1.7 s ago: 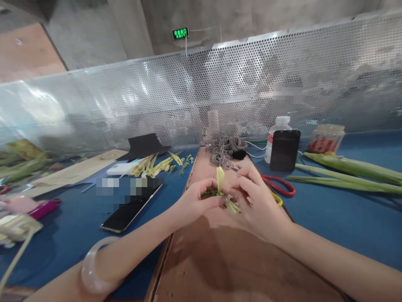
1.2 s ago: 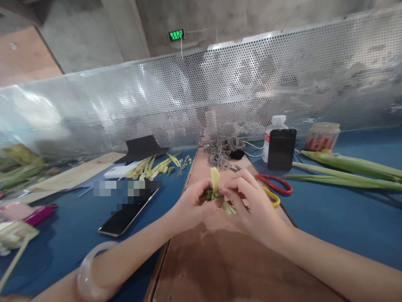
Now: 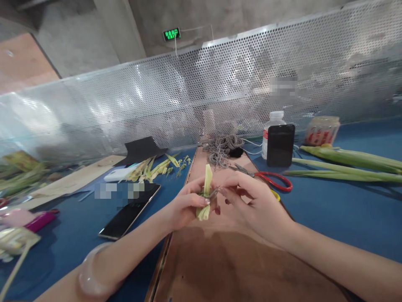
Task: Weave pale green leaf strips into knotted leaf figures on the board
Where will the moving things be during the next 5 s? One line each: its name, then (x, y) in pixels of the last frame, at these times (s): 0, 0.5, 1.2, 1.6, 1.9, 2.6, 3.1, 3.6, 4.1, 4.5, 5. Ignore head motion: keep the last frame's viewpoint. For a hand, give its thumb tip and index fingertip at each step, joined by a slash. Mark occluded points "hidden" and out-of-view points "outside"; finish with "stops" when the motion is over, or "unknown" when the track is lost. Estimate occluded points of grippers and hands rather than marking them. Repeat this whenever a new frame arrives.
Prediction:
pale green knotted leaf figure: (206, 195) (215, 200) (221, 205) (218, 211) (219, 211) (218, 221) (221, 216) stops
left hand: (209, 203)/(217, 191) (217, 212)/(224, 196) (226, 209)/(224, 199) (224, 218)/(227, 195) (223, 211)/(222, 198) (225, 217)/(225, 216) (225, 215)/(225, 219) stops
right hand: (225, 190)/(221, 193) (227, 196)/(225, 202) (222, 203)/(220, 210) (226, 210)/(222, 216) (230, 203)/(220, 206) (224, 208)/(221, 214) (225, 199)/(227, 209) (230, 207)/(230, 216) (223, 213)/(221, 222) (226, 215)/(223, 222) (224, 213)/(226, 218)

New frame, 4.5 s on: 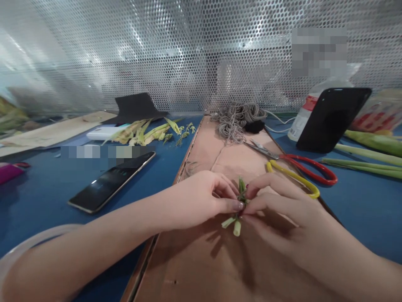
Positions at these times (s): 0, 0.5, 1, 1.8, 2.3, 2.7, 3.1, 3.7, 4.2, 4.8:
pale green knotted leaf figure: (239, 206) (241, 206) (243, 206) (243, 208) (245, 214) (243, 213) (242, 215) (246, 213) (241, 219) (244, 216)
left hand: (245, 206)/(240, 214) (249, 206)/(242, 214) (248, 208)/(242, 212) (242, 212)/(243, 219) (243, 223)/(239, 221) (244, 217)/(240, 219) (248, 218)/(245, 225) (247, 215)/(245, 221) (251, 220)/(244, 225) (250, 217)/(241, 222)
right hand: (250, 210)/(246, 220) (247, 207)/(251, 215) (252, 208)/(249, 212) (252, 211)/(253, 216) (260, 226)/(260, 222) (256, 217)/(253, 218) (257, 215)/(254, 218) (259, 215)/(255, 221) (256, 216)/(251, 217) (257, 210)/(251, 215)

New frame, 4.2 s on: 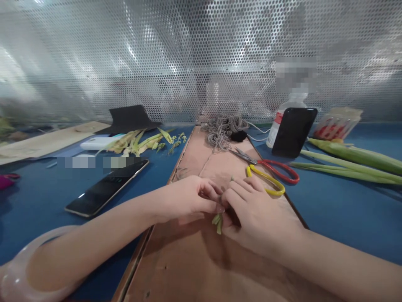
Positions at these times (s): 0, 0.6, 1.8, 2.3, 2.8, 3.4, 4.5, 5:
pale green knotted leaf figure: (219, 211) (222, 209) (225, 207) (223, 202) (226, 203) (225, 201) stops
left hand: (226, 210)/(220, 215) (225, 208)/(219, 213) (222, 203)/(218, 206) (222, 199)/(216, 202) (222, 200)/(217, 204) (218, 197)/(214, 203) (211, 197)/(219, 195) (206, 196)/(223, 195)
right hand: (232, 209)/(228, 209) (233, 204)/(229, 208) (243, 218)/(242, 223) (248, 221)/(248, 223) (234, 213)/(237, 211) (244, 220)/(244, 230) (247, 210)/(238, 201) (238, 205)/(233, 195)

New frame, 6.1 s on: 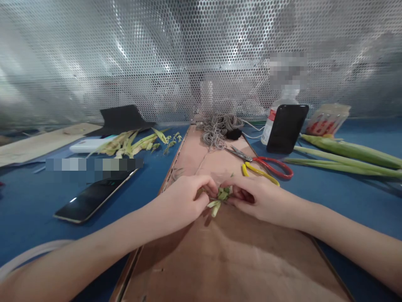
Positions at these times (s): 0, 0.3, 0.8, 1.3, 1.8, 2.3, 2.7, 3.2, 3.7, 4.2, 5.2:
pale green knotted leaf figure: (221, 197) (221, 197) (224, 193) (223, 191) (224, 193) (221, 191) (220, 190) (218, 190) (219, 185) (220, 188) (220, 184)
left hand: (206, 192)/(219, 197) (205, 192)/(216, 198) (212, 202)/(219, 202) (216, 199)/(216, 204) (216, 199)/(218, 204) (211, 195)/(213, 199) (209, 197)/(209, 201) (229, 209)/(209, 204) (215, 193)/(209, 195) (212, 195)/(213, 199) (217, 195)/(213, 194)
right hand: (233, 198)/(224, 194) (231, 198)/(224, 194) (235, 209)/(240, 207) (232, 209)/(225, 205) (244, 205)/(236, 201) (237, 198)/(232, 202) (238, 196)/(238, 204) (233, 199)/(231, 208) (235, 198)/(237, 202) stops

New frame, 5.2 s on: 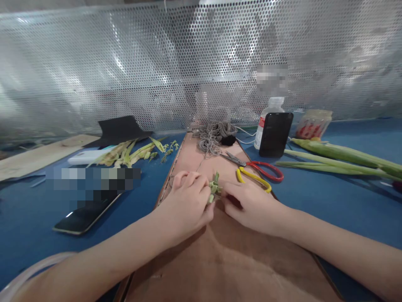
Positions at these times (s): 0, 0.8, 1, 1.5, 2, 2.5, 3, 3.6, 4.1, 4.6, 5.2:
pale green knotted leaf figure: (215, 189) (221, 187) (221, 188) (223, 187) (225, 183) (225, 182) (221, 175) (220, 195) stops
left hand: (211, 200)/(208, 199) (209, 181)/(207, 198) (208, 182)/(207, 199) (208, 184)/(208, 200) (214, 189)/(217, 194) (211, 187)/(213, 198) (207, 186)/(207, 185) (213, 209)/(211, 207) (214, 202)/(213, 206) (212, 201)/(212, 205) (199, 200)/(205, 207)
right hand: (230, 199)/(230, 204) (225, 186)/(217, 182) (224, 188)/(217, 184) (230, 189)/(221, 184) (235, 188)/(223, 177) (226, 188)/(219, 187) (240, 180)/(227, 169) (238, 200)/(228, 198) (227, 199)/(232, 199) (232, 195)/(232, 202) (237, 200)/(235, 205)

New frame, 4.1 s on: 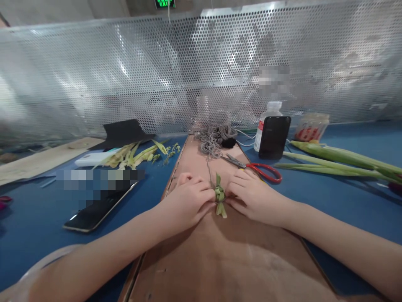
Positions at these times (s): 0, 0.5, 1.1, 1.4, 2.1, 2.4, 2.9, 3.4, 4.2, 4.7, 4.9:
left hand: (215, 202)/(213, 205) (213, 200)/(213, 205) (201, 199)/(206, 206) (206, 196)/(210, 203) (215, 197)/(215, 196) (214, 204)/(217, 205) (223, 208)/(226, 211) (225, 203)/(226, 208) (218, 196)/(219, 196) (215, 193)/(216, 194) (214, 191)/(215, 193)
right hand: (227, 198)/(232, 199) (232, 195)/(232, 202) (236, 200)/(235, 204) (235, 196)/(237, 204) (231, 193)/(226, 194) (232, 193)/(223, 192) (235, 198)/(224, 198) (234, 196)/(229, 198) (226, 200)/(225, 202) stops

